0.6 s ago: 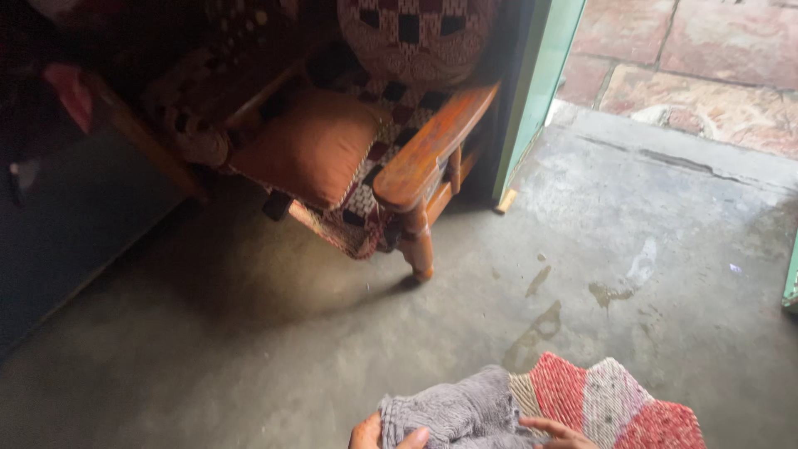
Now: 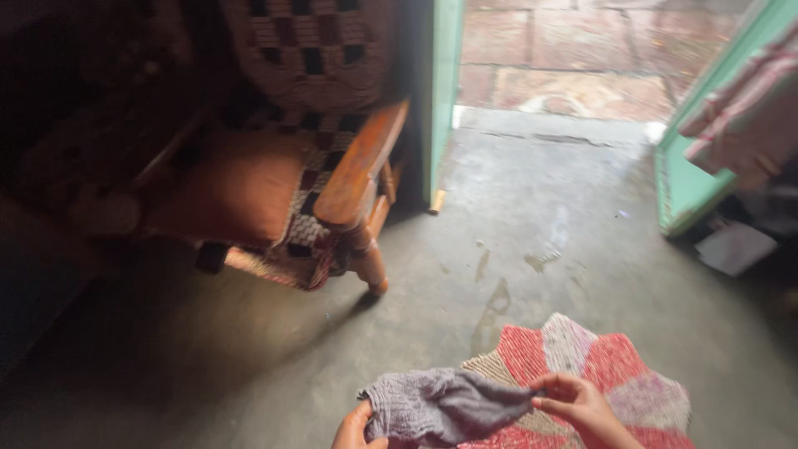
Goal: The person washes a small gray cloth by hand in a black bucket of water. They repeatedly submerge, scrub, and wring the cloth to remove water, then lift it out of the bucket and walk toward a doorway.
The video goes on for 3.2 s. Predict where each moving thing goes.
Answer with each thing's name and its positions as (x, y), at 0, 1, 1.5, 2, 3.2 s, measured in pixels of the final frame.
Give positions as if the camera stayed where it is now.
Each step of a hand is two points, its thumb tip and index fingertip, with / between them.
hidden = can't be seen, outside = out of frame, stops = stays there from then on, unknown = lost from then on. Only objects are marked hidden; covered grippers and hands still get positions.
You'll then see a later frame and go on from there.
small gray cloth: (446, 404) (469, 388) (542, 336) (612, 325) (628, 312)
left hand: (391, 427)/(389, 385) (387, 392)/(388, 375) (465, 346)/(439, 343) (585, 324)/(599, 335) (598, 303)/(602, 294)
right hand: (534, 404)/(530, 390) (566, 391)/(571, 379) (632, 324)/(632, 324) (612, 339)/(609, 335) (659, 331)/(638, 307)

